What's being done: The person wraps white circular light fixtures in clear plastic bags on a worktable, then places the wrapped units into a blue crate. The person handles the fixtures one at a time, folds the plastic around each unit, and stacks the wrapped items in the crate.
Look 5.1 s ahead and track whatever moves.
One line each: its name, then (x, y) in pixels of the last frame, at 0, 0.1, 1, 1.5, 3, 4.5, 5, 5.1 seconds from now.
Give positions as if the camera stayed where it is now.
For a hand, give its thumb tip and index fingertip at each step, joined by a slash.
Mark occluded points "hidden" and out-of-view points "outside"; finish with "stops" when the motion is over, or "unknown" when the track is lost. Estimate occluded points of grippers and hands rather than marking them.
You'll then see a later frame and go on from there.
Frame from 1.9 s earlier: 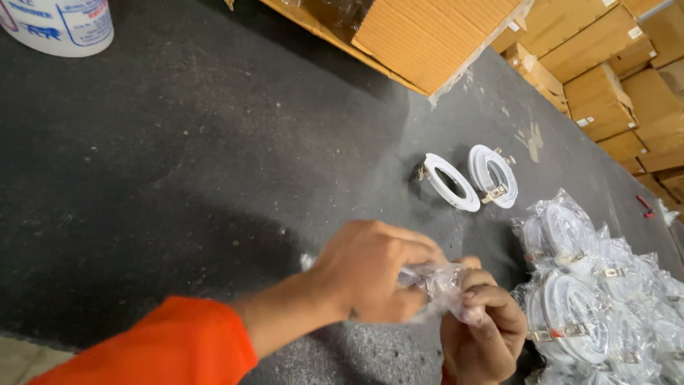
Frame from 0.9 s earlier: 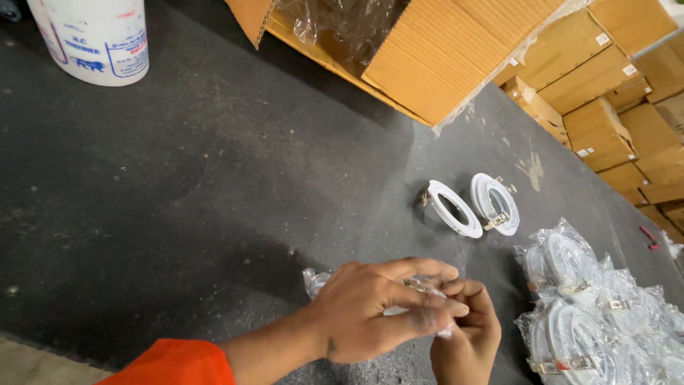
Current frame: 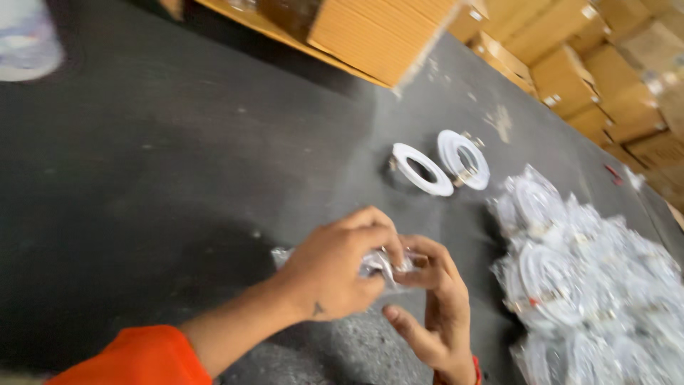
white ring fixture in clear plastic bag: (361, 267) (372, 265) (671, 371) outside (621, 235) stops
left hand: (380, 276)/(397, 260) (401, 281)/(409, 252) (367, 249)/(365, 241) (357, 267)/(357, 261) (374, 258)/(373, 247) unknown
right hand: (394, 303)/(404, 287) (411, 308)/(427, 296) outside outside (586, 257)/(605, 244) (382, 280)/(381, 275) (383, 286)/(383, 282) (383, 289)/(382, 285)

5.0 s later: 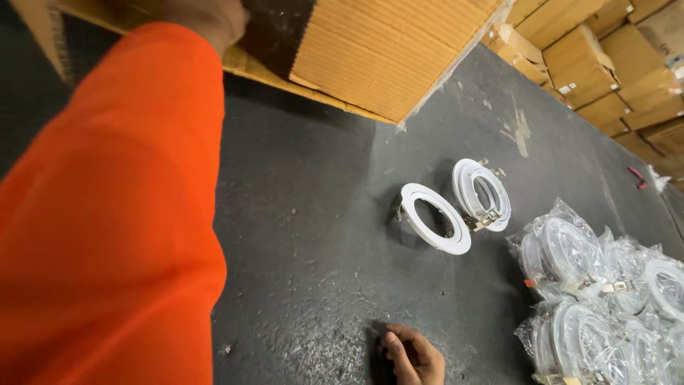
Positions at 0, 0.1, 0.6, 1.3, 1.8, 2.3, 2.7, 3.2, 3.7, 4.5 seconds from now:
clear plastic bag: hidden hidden (267, 28) (277, 274) (291, 289) (291, 292) (289, 291) (289, 283) (287, 288) (284, 295)
right hand: (391, 337)/(390, 330) (391, 340)/(390, 333) (389, 322)/(387, 316) (355, 300)/(357, 279) (367, 266)/(369, 258) (395, 260)/(391, 245) (369, 265)/(380, 247) (368, 262)/(368, 256) stops

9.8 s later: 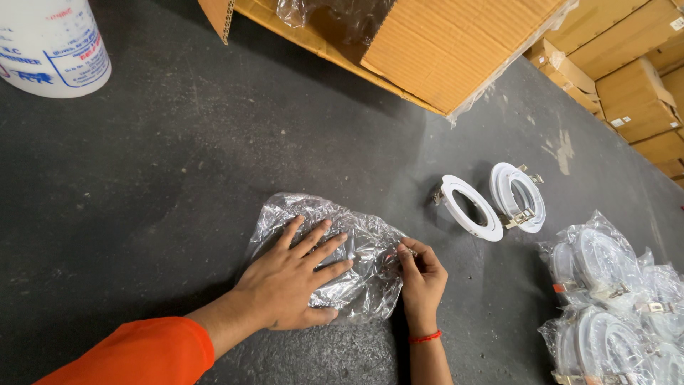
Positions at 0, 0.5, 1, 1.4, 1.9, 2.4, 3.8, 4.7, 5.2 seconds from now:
clear plastic bag: (327, 257) (328, 257) (328, 250) (335, 261) (344, 265) (345, 285) (387, 252) (413, 288) (406, 277)
white ring fixture with metal clips: (470, 207) (470, 207) (470, 207) (470, 207) (470, 207) (470, 207) (406, 351) (417, 318) (405, 306)
left hand: (338, 315)/(353, 260) (337, 315)/(353, 260) (337, 306)/(352, 254) (355, 319)/(349, 258) (315, 289)/(313, 230) (321, 325)/(326, 310) (375, 280)/(376, 273) (425, 331)/(430, 309) (422, 347)/(427, 316)
right hand: (403, 247)/(402, 241) (403, 248)/(403, 242) (401, 241)/(402, 236) (358, 251)/(355, 229) (353, 261)/(370, 229) (408, 231)/(413, 215) (460, 353)/(432, 330) (435, 327)/(413, 303) (430, 323)/(411, 298)

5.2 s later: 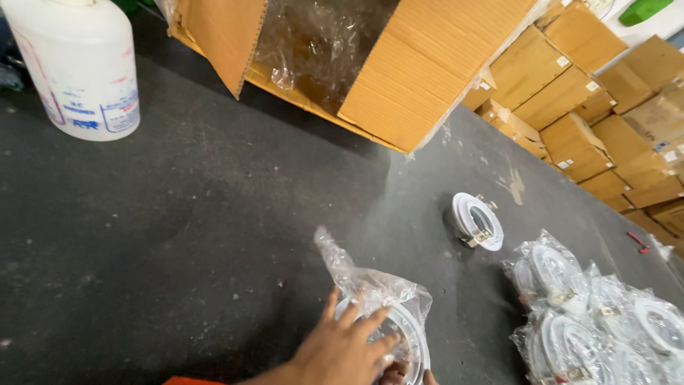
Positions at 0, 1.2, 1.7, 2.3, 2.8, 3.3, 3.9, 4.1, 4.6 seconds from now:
clear plastic bag: (378, 299) (353, 278) (347, 289) (334, 266) (319, 258) (311, 286) stops
white ring fixture with metal clips: (385, 340) (359, 333) (349, 335) (341, 279) (316, 244) (315, 265) stops
left hand: (399, 371)/(402, 342) (348, 316)/(360, 295) (315, 350)/(308, 345) (348, 335)/(348, 322) (283, 308)/(278, 300) (248, 334)/(258, 284) (223, 294)/(232, 249) (224, 295)/(235, 250) (225, 299)/(236, 248)
right hand: (412, 359)/(393, 335) (388, 361)/(378, 331) outside/(360, 376) (349, 335)/(365, 298) (308, 293)/(322, 258) (377, 371)/(402, 349) (398, 365)/(418, 351) (395, 364)/(415, 350) (396, 366)/(412, 353)

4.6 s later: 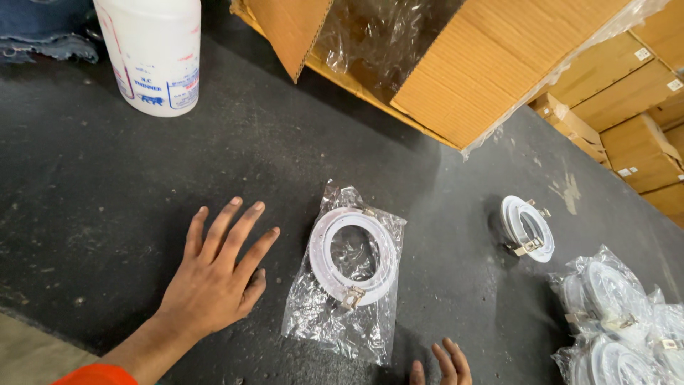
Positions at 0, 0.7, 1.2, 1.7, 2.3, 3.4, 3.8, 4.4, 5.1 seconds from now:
clear plastic bag: (348, 275) (348, 275) (348, 275) (348, 275) (348, 275) (435, 291) (433, 304) (418, 309) (420, 299)
white ring fixture with metal clips: (354, 257) (354, 257) (354, 257) (354, 257) (354, 257) (418, 292) (411, 299) (399, 300) (408, 295)
left hand: (264, 278)/(278, 230) (292, 208)/(280, 184) (278, 265)/(279, 239) (277, 266)/(277, 240) (280, 274)/(280, 237) (450, 335)/(446, 260) (440, 333)/(442, 250) (424, 304)/(444, 245) (461, 317)/(488, 309)
right hand: (419, 362)/(438, 352) (452, 316)/(456, 290) (415, 325)/(420, 313) (425, 335)/(410, 320) (469, 341)/(504, 323) (482, 305)/(474, 274) (489, 330)/(481, 306) (459, 340)/(470, 328) (460, 302)/(468, 288)

